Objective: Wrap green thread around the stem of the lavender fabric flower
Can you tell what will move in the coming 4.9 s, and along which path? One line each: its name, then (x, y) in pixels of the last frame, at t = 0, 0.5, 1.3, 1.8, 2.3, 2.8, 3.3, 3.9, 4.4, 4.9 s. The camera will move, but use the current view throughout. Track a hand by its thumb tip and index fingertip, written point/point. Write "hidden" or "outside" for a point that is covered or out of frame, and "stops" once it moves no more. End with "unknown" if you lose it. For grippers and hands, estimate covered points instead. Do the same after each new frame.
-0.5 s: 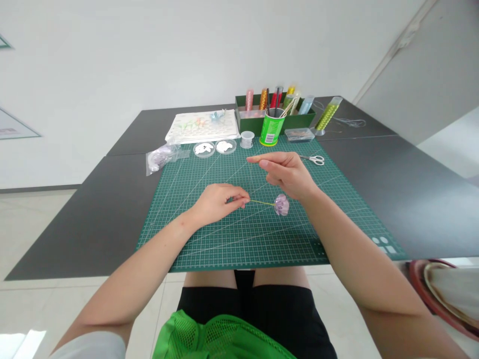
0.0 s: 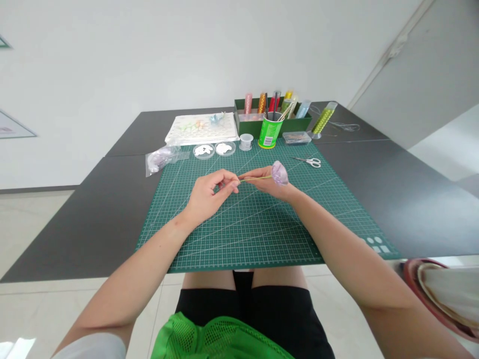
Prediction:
lavender fabric flower with green stem: (278, 174) (251, 153) (276, 193) (296, 195) (248, 145) (252, 160) (242, 141) (259, 157) (253, 156) (261, 155)
thin green thread: (241, 178) (230, 190) (253, 179) (254, 187) (237, 188) (237, 191) (244, 164) hidden hidden hidden
left hand: (238, 182)/(238, 187) (221, 167)/(223, 171) (247, 195)/(246, 199) (257, 205)/(254, 207) (225, 176)/(228, 178) (229, 178)/(232, 179) (221, 169)/(224, 170) (236, 179)/(236, 182) stops
right hand: (242, 179)/(236, 181) (242, 212)/(234, 214) (263, 169)/(252, 169) (256, 173)/(247, 173) (253, 202)/(241, 203) (251, 199)/(238, 207) (264, 158)/(263, 163) (244, 163)/(231, 167) (232, 175)/(235, 179) (235, 174)/(239, 180)

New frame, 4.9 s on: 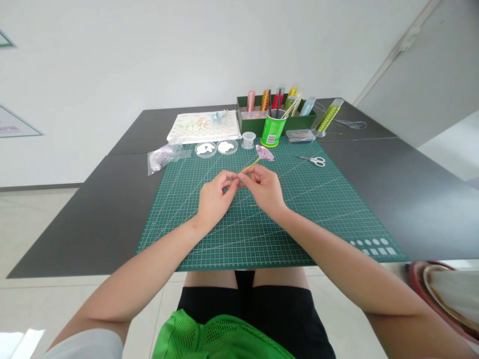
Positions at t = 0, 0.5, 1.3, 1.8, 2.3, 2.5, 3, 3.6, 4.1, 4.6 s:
lavender fabric flower with green stem: (263, 154) (261, 153) (261, 163) (285, 191) (286, 172) (266, 155) (260, 155) (280, 187) (293, 183) (263, 156)
thin green thread: hidden (240, 177) (240, 177) (254, 165) (249, 184) (242, 190) (238, 202) (250, 171) (250, 184) (239, 192)
left hand: (237, 180)/(239, 181) (242, 178)/(240, 183) (233, 177)/(234, 183) (251, 192)/(250, 198) (246, 190)/(246, 198) (235, 182)/(235, 189) (230, 178)/(231, 185) (246, 189)/(244, 194) (248, 190)/(249, 196) (235, 177)/(235, 184)
right hand: (237, 173)/(241, 179) (237, 173)/(240, 179) (246, 178)/(243, 184) (254, 142)/(248, 144) (250, 174)/(246, 176) (245, 191)/(242, 193) (243, 225)/(237, 228) (267, 163)/(248, 161) (260, 166)/(241, 175) (257, 203)/(239, 205)

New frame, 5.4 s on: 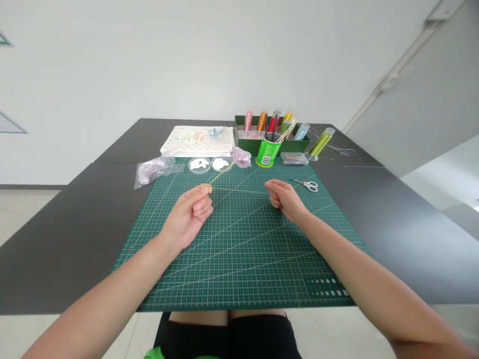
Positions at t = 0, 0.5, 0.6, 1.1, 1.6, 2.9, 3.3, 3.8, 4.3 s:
lavender fabric flower with green stem: (239, 159) (258, 179) (261, 183) (268, 191) (257, 186) (253, 196) (272, 235) (277, 224) (250, 174)
thin green thread: (238, 190) (246, 207) hidden hidden hidden (231, 219) (243, 210) (243, 213) (232, 202)
left hand: (213, 189)/(210, 192) (228, 200)/(226, 206) (232, 203)/(229, 210) (242, 212)/(239, 218) (243, 213)/(239, 215) (230, 208)/(227, 215) (239, 231)/(239, 238) (239, 228)/(237, 234) (221, 196)/(221, 202)
right hand: (263, 183)/(267, 188) (263, 190)/(253, 188) (250, 207)/(235, 202) (239, 208)/(238, 211) (238, 204)/(238, 209) (238, 235)/(228, 237) (258, 196)/(242, 192) (247, 200)/(239, 195) (247, 209)/(237, 206)

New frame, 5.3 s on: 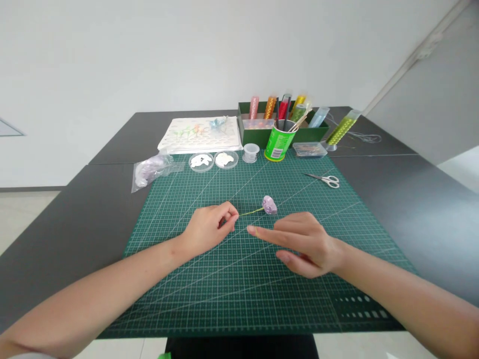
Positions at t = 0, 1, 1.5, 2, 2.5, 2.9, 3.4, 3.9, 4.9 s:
lavender fabric flower with green stem: (269, 205) (295, 232) (251, 176) (263, 192) (278, 221) (294, 251) (267, 189) (264, 185) (269, 193)
thin green thread: (245, 222) (250, 214) (239, 213) (239, 227) (249, 221) (251, 224) (244, 220) (237, 218) (265, 263)
left hand: (235, 217)/(234, 222) (248, 233)/(247, 238) (230, 202)/(228, 208) (230, 210)/(232, 215) (241, 231)/(240, 238) (250, 246)/(247, 251) (240, 223)/(236, 229) (239, 207)/(233, 212) (243, 214)/(237, 218)
right hand: (277, 253)/(246, 230) (277, 209)/(248, 198) (268, 224)/(243, 224) (261, 248)/(237, 245) (271, 227)/(245, 214) (265, 214)/(245, 206) (261, 221)/(245, 221) (256, 241)/(236, 231) (251, 219)/(237, 205)

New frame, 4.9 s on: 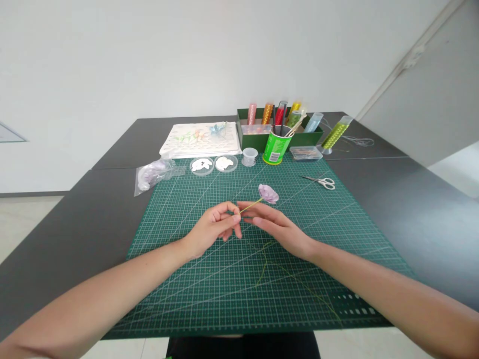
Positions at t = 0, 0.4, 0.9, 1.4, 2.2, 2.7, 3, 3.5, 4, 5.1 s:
lavender fabric flower with green stem: (267, 194) (261, 192) (261, 199) (267, 201) (260, 202) (281, 230) (299, 253) (260, 189) (256, 191) (318, 286)
thin green thread: (265, 261) (265, 260) (264, 263) (243, 218) (240, 224) (250, 227) (251, 228) (238, 218) (240, 239) (255, 232)
left hand: (244, 215)/(237, 219) (245, 217)/(239, 221) (241, 215)/(237, 221) (237, 216)/(235, 218) (234, 218)/(233, 224) (246, 239)/(246, 246) (250, 242)/(247, 248) (232, 205)/(231, 211) (230, 204)/(229, 209) (258, 263)/(257, 269)
right hand: (251, 219)/(237, 206) (245, 211)/(242, 218) (242, 218)/(237, 228) (247, 220)/(236, 217) (250, 236)/(242, 236) (262, 220)/(245, 217) (261, 216)/(246, 215) (259, 230)/(241, 231) (261, 266)/(244, 277) (261, 207)/(246, 206)

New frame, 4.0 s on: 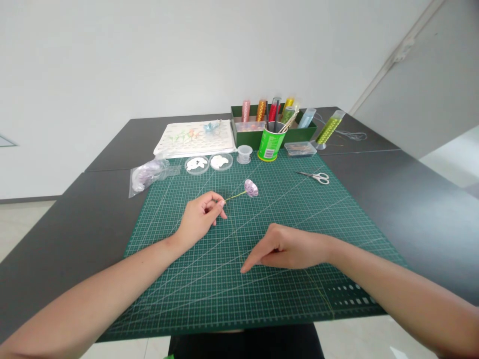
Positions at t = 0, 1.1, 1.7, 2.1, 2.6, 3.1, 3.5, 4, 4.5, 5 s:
lavender fabric flower with green stem: (250, 188) (311, 279) (245, 173) (241, 174) (258, 200) (285, 240) (297, 245) (282, 227) (272, 203) (269, 211)
thin green thread: (235, 236) (251, 229) (235, 208) (233, 216) (243, 223) (249, 225) (248, 233) (240, 226) (294, 261) (311, 226)
left hand: (224, 202)/(224, 208) (253, 259)/(252, 266) (225, 199)/(222, 205) (222, 198)/(220, 204) (236, 222)/(234, 228) (253, 248)/(246, 253) (252, 257)/(247, 260) (235, 224)/(236, 231) (236, 216)/(230, 222) (232, 216)/(227, 220)
right hand: (256, 262)/(240, 274) (256, 204)/(241, 203) (260, 216)/(242, 216) (257, 233)/(242, 238) (267, 234)/(244, 231) (265, 215)/(242, 206) (261, 216)/(241, 216) (257, 233)/(238, 230) (259, 246)/(236, 223) (293, 179)/(251, 189)

